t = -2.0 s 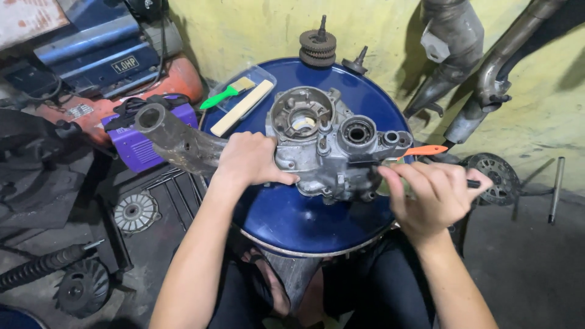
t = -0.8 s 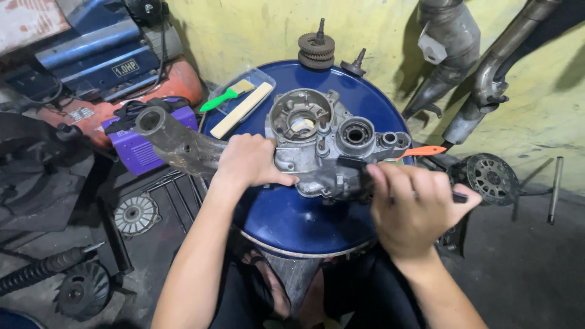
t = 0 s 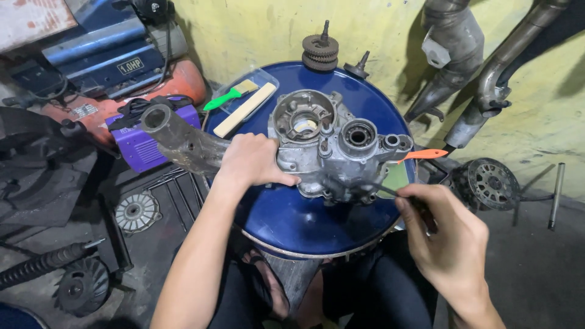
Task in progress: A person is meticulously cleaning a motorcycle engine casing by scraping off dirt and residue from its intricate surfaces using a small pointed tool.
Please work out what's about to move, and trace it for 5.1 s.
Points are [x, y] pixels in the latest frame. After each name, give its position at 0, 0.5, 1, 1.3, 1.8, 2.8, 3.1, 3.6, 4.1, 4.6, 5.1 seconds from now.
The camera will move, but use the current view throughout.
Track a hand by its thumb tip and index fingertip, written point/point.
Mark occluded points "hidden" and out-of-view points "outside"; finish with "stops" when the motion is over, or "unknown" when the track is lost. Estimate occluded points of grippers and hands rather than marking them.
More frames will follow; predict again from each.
small black cleaning brush: [388, 191] [360, 184] [353, 185] [352, 183] [344, 177] [347, 203] [338, 184] [336, 173] [347, 198] [335, 174] [337, 201]
right hand: [401, 202]/[401, 193] [358, 197]/[361, 187] [354, 207]/[353, 190] [348, 208]/[350, 186] [334, 188]/[334, 172] [341, 204]/[337, 185] [333, 185]/[327, 169] [327, 174]/[324, 159] [336, 193]/[332, 182] [329, 171]/[325, 157] [328, 197]/[326, 185]

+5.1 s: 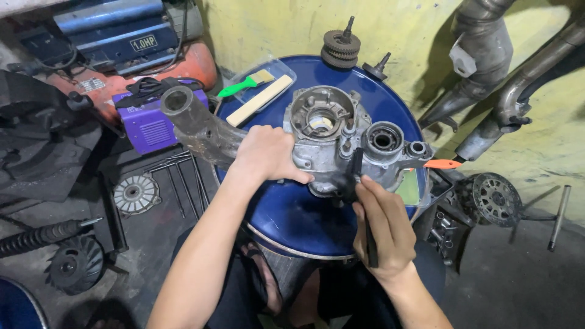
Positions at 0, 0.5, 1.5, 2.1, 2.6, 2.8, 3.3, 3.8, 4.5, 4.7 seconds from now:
small black cleaning brush: [364, 207] [362, 207] [375, 211] [364, 191] [380, 202] [405, 219] [386, 200] [386, 193] [404, 212] [395, 200]
right hand: [355, 201]/[353, 189] [357, 205]/[358, 189] [363, 203]/[360, 190] [355, 187]/[352, 174] [371, 198]/[362, 188] [393, 208]/[384, 201] [371, 191]/[361, 190] [373, 183]/[364, 181] [398, 204]/[383, 202] [383, 187]/[370, 189]

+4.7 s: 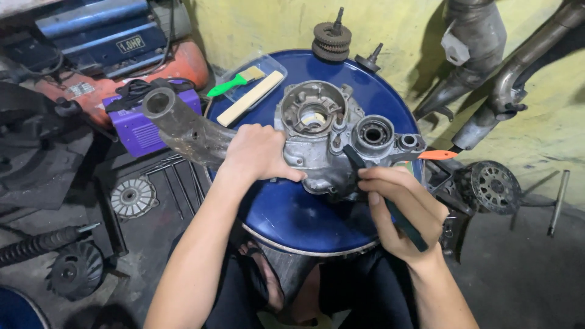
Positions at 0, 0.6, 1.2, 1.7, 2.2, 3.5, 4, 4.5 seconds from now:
small black cleaning brush: [383, 196] [367, 187] [383, 209] [368, 181] [357, 200] [357, 194] [371, 209] [356, 175]
right hand: [371, 183]/[358, 186] [354, 177]/[348, 166] [378, 203]/[366, 190] [359, 171]/[356, 161] [347, 200]/[345, 185] [346, 190]/[342, 179] [364, 205]/[356, 194] [348, 168]/[345, 158]

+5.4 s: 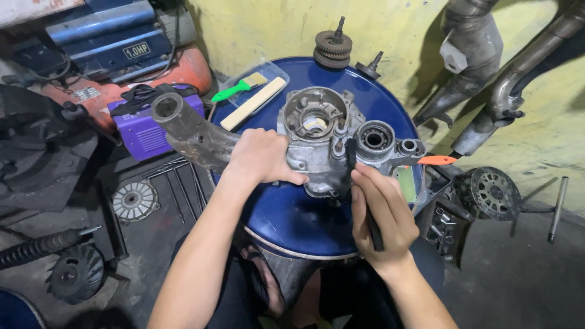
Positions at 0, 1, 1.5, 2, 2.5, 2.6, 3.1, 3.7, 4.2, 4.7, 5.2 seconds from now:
small black cleaning brush: [364, 194] [378, 215] [362, 182] [363, 184] [375, 218] [372, 214] [359, 180] [359, 185] [368, 215] [352, 192] [354, 186]
right hand: [358, 183]/[350, 175] [377, 206]/[369, 195] [357, 172]/[349, 163] [355, 175]/[349, 165] [372, 212]/[366, 198] [367, 210]/[361, 196] [354, 171]/[349, 161] [352, 175]/[348, 167] [362, 209]/[357, 197] [345, 184]/[339, 176] [344, 179]/[339, 169]

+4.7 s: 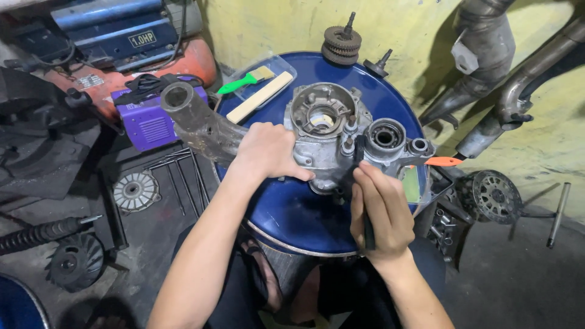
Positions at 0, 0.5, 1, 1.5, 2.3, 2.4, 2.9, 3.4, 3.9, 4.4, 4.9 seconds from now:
small black cleaning brush: [365, 190] [366, 184] [388, 214] [373, 177] [356, 211] [360, 216] [355, 174] [360, 175] [375, 212] [356, 166] [339, 162]
right hand: [357, 182]/[352, 173] [356, 177]/[352, 167] [380, 202]/[369, 194] [363, 164]/[355, 156] [343, 203]/[345, 190] [346, 212]/[348, 197] [344, 164]/[346, 152] [350, 167]/[346, 156] [371, 200]/[365, 187] [344, 156]/[351, 140] [322, 153]/[331, 142]

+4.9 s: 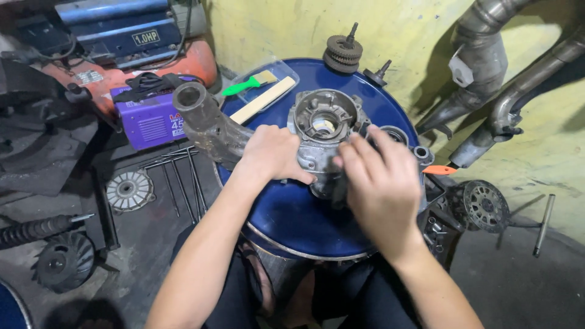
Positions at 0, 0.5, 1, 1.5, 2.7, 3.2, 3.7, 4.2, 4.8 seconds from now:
small black cleaning brush: [350, 165] [357, 162] [353, 164] [357, 162] [358, 158] [364, 158] [376, 138] [431, 106] [369, 124]
right hand: [333, 156]/[342, 146] [344, 155]/[352, 139] [338, 156]/[347, 142] [342, 155]/[350, 142] [344, 152]/[350, 142] [351, 163]/[358, 142] [391, 146]/[397, 133] [441, 112]/[424, 107] [363, 105]/[382, 116]

